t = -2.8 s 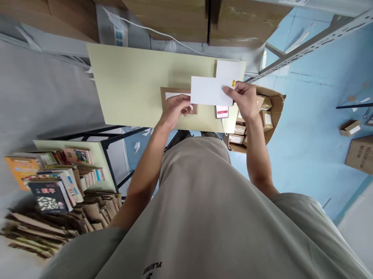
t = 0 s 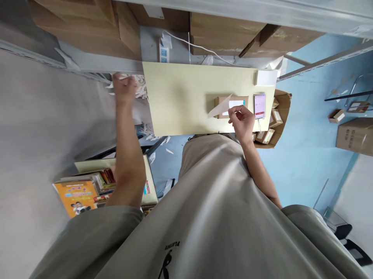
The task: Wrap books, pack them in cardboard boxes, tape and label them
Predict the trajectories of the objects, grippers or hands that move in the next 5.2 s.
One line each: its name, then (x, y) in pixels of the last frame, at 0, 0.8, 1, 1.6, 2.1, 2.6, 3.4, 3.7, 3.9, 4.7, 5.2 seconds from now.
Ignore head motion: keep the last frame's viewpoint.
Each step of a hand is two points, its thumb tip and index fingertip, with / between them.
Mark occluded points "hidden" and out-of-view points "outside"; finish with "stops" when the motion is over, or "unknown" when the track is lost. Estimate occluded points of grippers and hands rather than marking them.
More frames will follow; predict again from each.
white shipping label: (220, 107) (234, 110) (236, 112) (235, 114) (231, 108) (228, 107) (229, 107) (227, 102) (228, 103) (223, 104) (223, 105)
right hand: (227, 107)/(229, 114) (226, 124)/(226, 124) (238, 119)/(237, 120) (245, 112)/(244, 118) (242, 105)/(244, 113) (239, 106)/(238, 110) (234, 109)/(237, 110) (236, 100)/(235, 102) (237, 104)/(236, 108) (222, 101)/(224, 104) (220, 100)/(219, 103)

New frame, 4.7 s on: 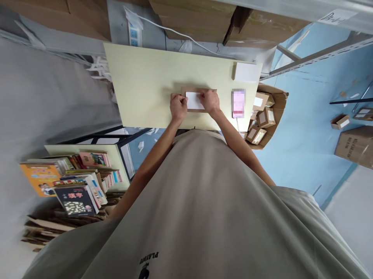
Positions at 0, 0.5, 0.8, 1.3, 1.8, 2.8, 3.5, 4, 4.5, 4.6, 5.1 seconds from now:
small flat cardboard box: (199, 99) (200, 99) (199, 99) (200, 100) (199, 100) (201, 120) (262, 144) (294, 116) (294, 116) (294, 116) hidden
left hand: (187, 98)/(185, 101) (185, 99)/(185, 101) (185, 103)/(186, 101) (187, 107)/(182, 98) (187, 107)/(181, 98) (188, 118)/(185, 117) (261, 159)/(256, 157) (299, 145)/(296, 143) (257, 153)/(251, 148) (251, 152)/(245, 147) (170, 172)/(170, 164)
right hand: (197, 96)/(198, 100) (192, 95)/(193, 98) (192, 100)/(192, 98) (188, 95)/(193, 95) (189, 93)/(192, 99) (212, 130)/(214, 128) (280, 146)/(274, 146) (304, 142)/(294, 139) (270, 140)/(263, 137) (266, 140)/(260, 137) (179, 170)/(179, 159)

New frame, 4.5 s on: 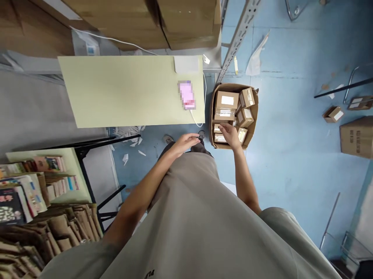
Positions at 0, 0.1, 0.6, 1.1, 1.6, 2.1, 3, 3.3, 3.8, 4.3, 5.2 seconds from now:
black crossword book: (8, 206) (8, 206) (8, 206) (8, 206) (11, 206) (11, 208) outside (2, 161) (28, 96) outside (31, 80)
left hand: (201, 139)/(200, 137) (191, 138)/(190, 135) (74, 159)/(83, 153) (1, 229)/(17, 218) (5, 221)/outside (16, 220)/(3, 220) outside/(5, 218) outside/(27, 171) (5, 116)/(42, 116) (1, 93)/(23, 82) outside/(31, 99)
right hand: (217, 125)/(217, 126) (207, 124)/(208, 123) (81, 155)/(92, 146) outside/(17, 194) (22, 194)/(22, 187) (11, 199)/(11, 191) outside outside/(30, 140) (35, 97)/(63, 83) outside/(27, 69) (33, 74)/(66, 75)

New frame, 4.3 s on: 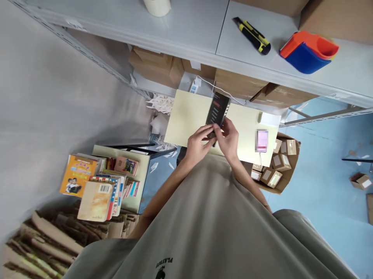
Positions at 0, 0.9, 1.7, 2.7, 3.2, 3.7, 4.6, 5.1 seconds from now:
black crossword book: (218, 112) (220, 126) (216, 129) (216, 132) (211, 137) (207, 135) (214, 134) (217, 130)
left hand: (216, 136)/(217, 127) (208, 132)/(206, 134) (204, 136)/(203, 135) (208, 141)/(202, 132) (200, 142)/(200, 140) (206, 146)/(200, 134) (201, 139)/(195, 131) (201, 134)/(194, 125)
right hand: (215, 124)/(216, 117) (231, 126)/(227, 122) (227, 132)/(222, 130) (222, 135)/(220, 132) (220, 136)/(217, 131) (210, 136)/(212, 136) (220, 136)/(220, 133) (223, 133)/(222, 130)

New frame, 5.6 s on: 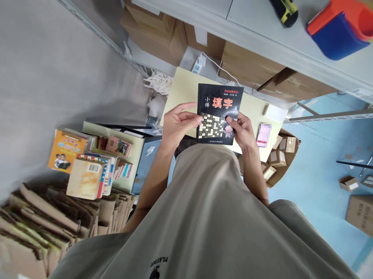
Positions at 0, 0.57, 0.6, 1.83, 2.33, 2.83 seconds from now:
black crossword book: (219, 114) (221, 115) (221, 115) (209, 118) (210, 110) (214, 110)
left hand: (204, 118)/(196, 105) (202, 113)/(196, 104) (202, 113)/(196, 104) (197, 124)/(193, 115) (186, 106)/(192, 114) (213, 127)/(221, 126)
right hand: (226, 118)/(225, 117) (228, 118)/(226, 117) (228, 119)/(226, 117) (226, 123)/(223, 113) (230, 112)/(221, 119) (200, 114)/(198, 115)

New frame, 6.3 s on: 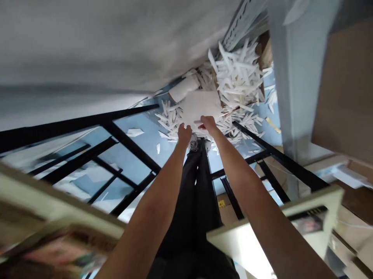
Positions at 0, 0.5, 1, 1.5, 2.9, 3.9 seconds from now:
white foam wrapping sheet: (199, 107) (217, 137) (261, 275) outside (282, 258) (271, 248)

